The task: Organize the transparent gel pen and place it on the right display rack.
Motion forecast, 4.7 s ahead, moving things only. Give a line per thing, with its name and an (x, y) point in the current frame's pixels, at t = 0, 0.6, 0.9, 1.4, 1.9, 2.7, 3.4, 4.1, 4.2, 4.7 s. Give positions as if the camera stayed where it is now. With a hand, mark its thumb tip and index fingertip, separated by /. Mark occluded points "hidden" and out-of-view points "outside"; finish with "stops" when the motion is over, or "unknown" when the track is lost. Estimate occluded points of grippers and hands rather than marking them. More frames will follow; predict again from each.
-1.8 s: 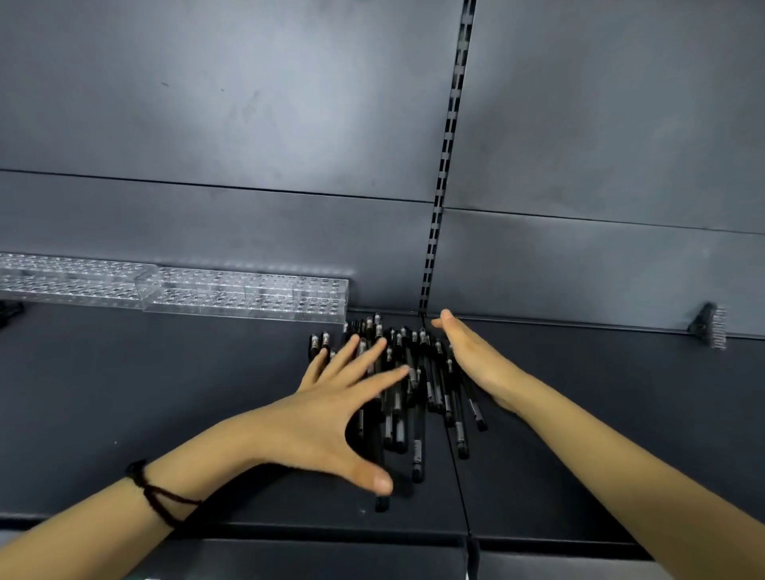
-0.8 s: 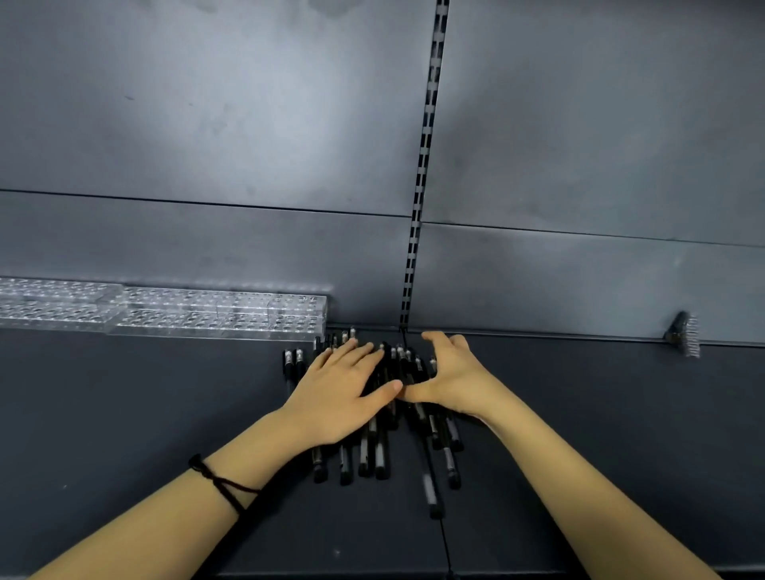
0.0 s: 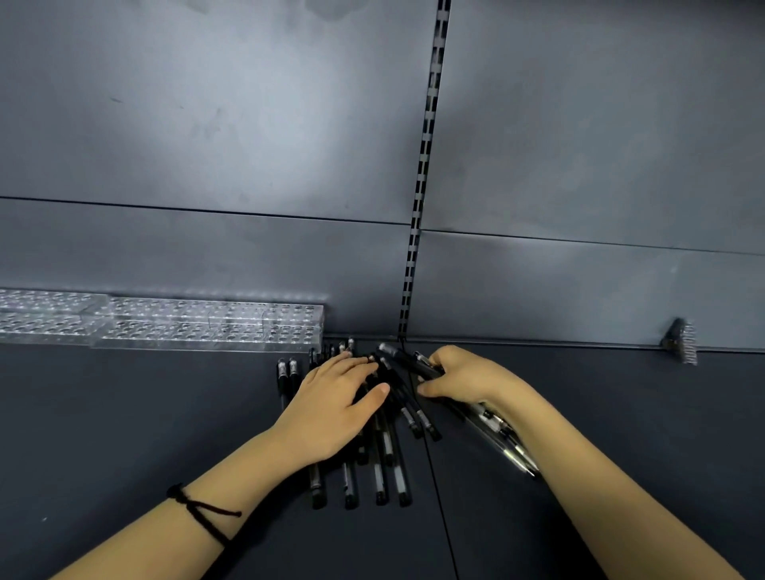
bunch of black gel pens: (460, 407) (401, 337) (385, 336) (372, 340) (374, 367) (323, 343) (328, 345) (358, 360) (369, 361) (377, 361)
handful of black gel pens: hidden hidden hidden hidden hidden (408, 411) (448, 408) (391, 336) (389, 343) hidden
left hand: (385, 383)/(381, 356) (380, 343)/(411, 363) (380, 347)/(388, 363) (389, 356)/(396, 370) (398, 366)/(401, 391) (327, 309)/(346, 340) (328, 311)/(352, 344) (376, 338)/(414, 364) (380, 343)/(412, 372) (411, 373)/(417, 374)
right hand: (416, 389)/(425, 381) (393, 294)/(388, 297) (372, 295)/(367, 294) (373, 294)/(393, 277) (394, 286)/(376, 286) (387, 383)/(406, 370) (408, 398)/(435, 382) (378, 304)/(394, 329) (372, 312)/(383, 333) (378, 294)/(430, 229)

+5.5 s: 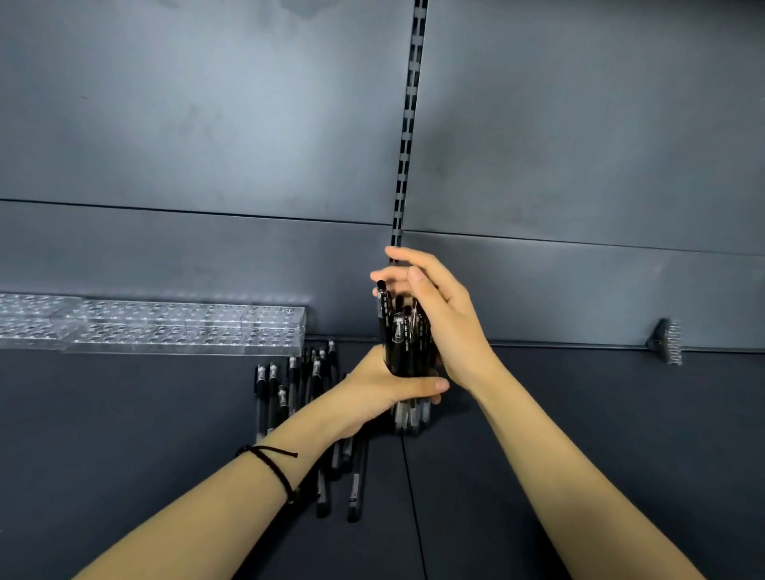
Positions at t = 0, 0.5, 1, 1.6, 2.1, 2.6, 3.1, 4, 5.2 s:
bunch of black gel pens: (408, 356) (426, 356) (421, 360) (297, 292) outside outside outside outside outside
black-capped clear gel pen: hidden hidden hidden (333, 282) (80, 278) (74, 242) (88, 274) (28, 274) (28, 274)
black-capped clear gel pen: hidden hidden hidden hidden hidden hidden (31, 304) (67, 251) (37, 278)
left hand: (447, 385)/(448, 367) (452, 406)/(448, 391) (450, 387)/(448, 382) (348, 308)/(347, 298) (9, 345)/(15, 351) (12, 320)/(17, 316) (14, 324)/(11, 316) (8, 320)/(30, 314) outside/(18, 314)
right hand: (408, 270)/(383, 261) (410, 281)/(390, 285) (424, 250)/(405, 233) (321, 244)/(335, 240) (56, 256)/(101, 205) (75, 235)/(68, 187) (82, 265)/(87, 232) (54, 207)/(67, 198) (24, 216)/(29, 198)

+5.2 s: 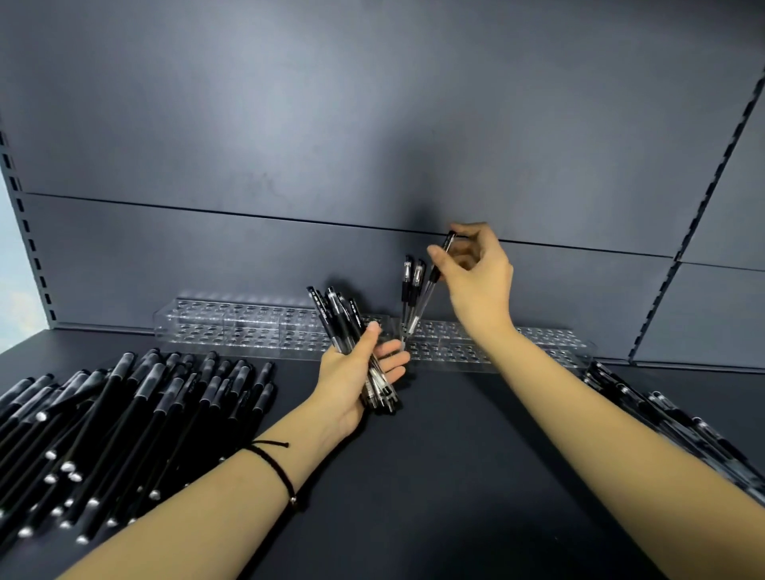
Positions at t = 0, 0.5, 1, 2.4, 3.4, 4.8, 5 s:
bunch of black gel pens: (356, 349) (368, 349) (371, 347) (373, 349) (364, 351) (371, 356) (373, 355)
black-capped clear gel pen: (430, 285) (412, 304) hidden hidden hidden hidden hidden
black-capped clear gel pen: hidden hidden (402, 331) (411, 306) (411, 306) hidden hidden
left hand: (380, 323)/(387, 332) (393, 333)/(391, 337) (411, 343)/(408, 331) (405, 338)/(407, 342) (398, 329)/(398, 336) (398, 332)/(406, 341) (398, 331)/(387, 351)
right hand: (432, 245)/(448, 230) (418, 282)/(421, 261) (398, 299)/(404, 285) (447, 255)/(432, 247) (453, 252)/(454, 244) (472, 248)/(466, 234) (472, 244)/(465, 234)

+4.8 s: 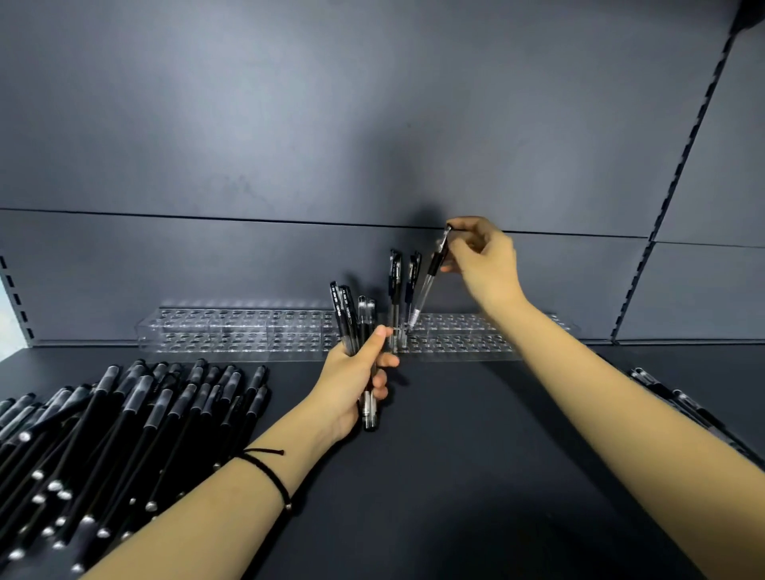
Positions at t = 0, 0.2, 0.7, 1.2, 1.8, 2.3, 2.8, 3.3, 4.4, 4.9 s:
bunch of black gel pens: (361, 353) (362, 352) (364, 352) (375, 349) (403, 331) (392, 341) (395, 327) (388, 337) (391, 333) (388, 339)
black-capped clear gel pen: (430, 275) (431, 276) (431, 272) (415, 304) hidden hidden hidden hidden hidden hidden
black-capped clear gel pen: hidden hidden hidden hidden (432, 332) (436, 269) hidden hidden hidden hidden
black-capped clear gel pen: hidden hidden hidden hidden hidden hidden (413, 323) (448, 261) hidden hidden
left hand: (386, 327)/(395, 335) (386, 326)/(377, 346) (388, 340)/(376, 348) (399, 332)/(399, 334) (431, 320)/(434, 316) (403, 325)/(402, 337) (418, 318)/(417, 313) (397, 318)/(407, 321) (405, 315)/(415, 319) (390, 330)/(397, 348)
right hand: (454, 239)/(447, 226) (454, 236)/(446, 226) (458, 233)/(452, 227) (413, 274)/(417, 271) (435, 285)/(432, 269) (449, 237)/(449, 222) (421, 271)/(423, 275) (459, 223)/(469, 210) (447, 243)/(454, 220) (459, 242)/(463, 221)

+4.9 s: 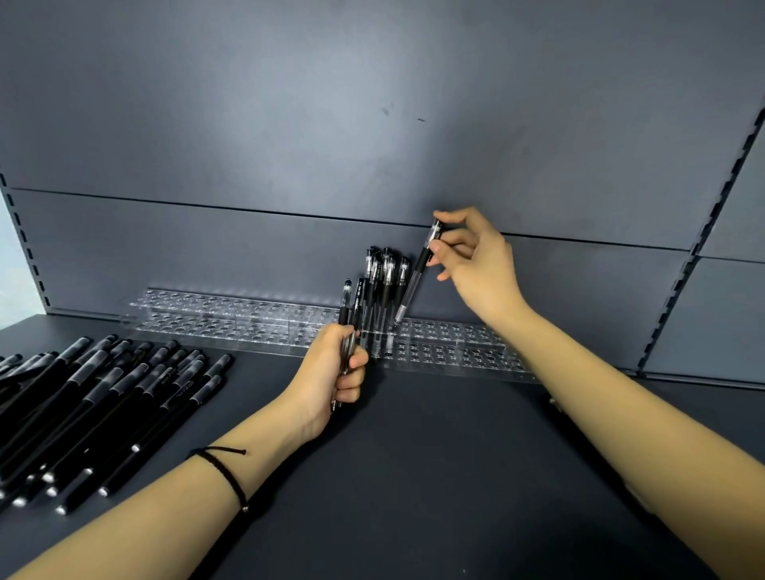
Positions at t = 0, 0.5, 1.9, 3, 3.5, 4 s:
black-capped clear gel pen: hidden (378, 318) (406, 295) hidden hidden hidden
black-capped clear gel pen: hidden hidden (374, 342) (432, 281) (415, 309) (415, 309)
left hand: (351, 332)/(353, 352) (376, 320)/(375, 329) (379, 330)/(386, 339) (404, 405)/(392, 365) (408, 404)/(393, 371) (461, 454)/(453, 416)
right hand: (435, 242)/(438, 220) (381, 282)/(385, 266) (413, 257)/(405, 247) (448, 241)/(451, 227) (418, 279)/(417, 241) (532, 440)/(526, 396)

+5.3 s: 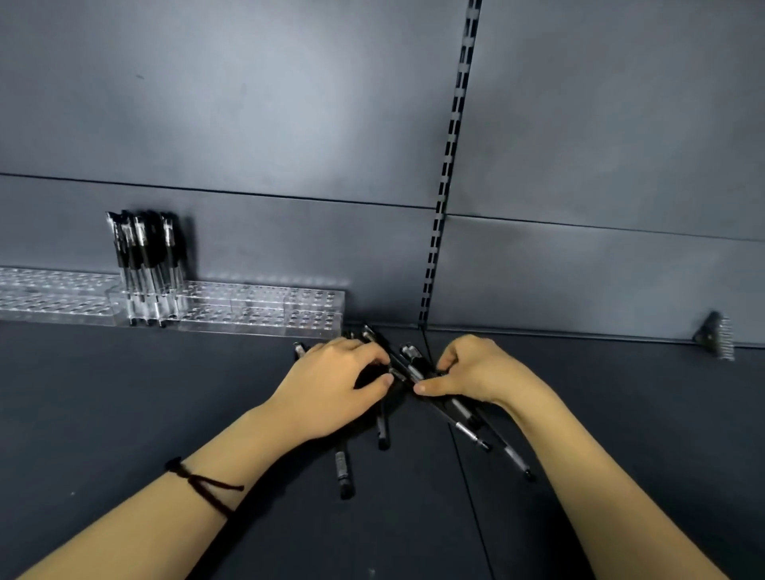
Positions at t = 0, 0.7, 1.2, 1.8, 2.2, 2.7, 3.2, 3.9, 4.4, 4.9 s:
small bunch of gel pens: (428, 389) (396, 345) (334, 351) (335, 355) (332, 351) (336, 352) (314, 340) (352, 366) (346, 359) (312, 356)
black-capped clear gel pen: hidden hidden hidden (435, 394) (435, 359) (373, 322) (344, 338) (379, 327) (362, 346) hidden
black-capped clear gel pen: (478, 419) (430, 420) (430, 420) (430, 420) (454, 394) (412, 379) (400, 403) (394, 391) (517, 425) (526, 431)
left hand: (391, 371)/(389, 355) (369, 316)/(384, 337) (328, 304)/(342, 317) (337, 303)/(351, 317) (345, 307)/(349, 318) (334, 305)/(354, 308) (293, 283)/(309, 292) (367, 321)/(390, 324) (349, 307)/(368, 318) (337, 299)/(326, 317)
right hand: (412, 387)/(436, 365) (389, 351)/(378, 355) (381, 371)/(392, 346) (403, 382)/(418, 372) (419, 358)/(442, 376) (383, 346)/(371, 363) (360, 372)/(354, 387) (373, 340)/(365, 348) (350, 364)/(372, 397) (452, 394)/(469, 388)

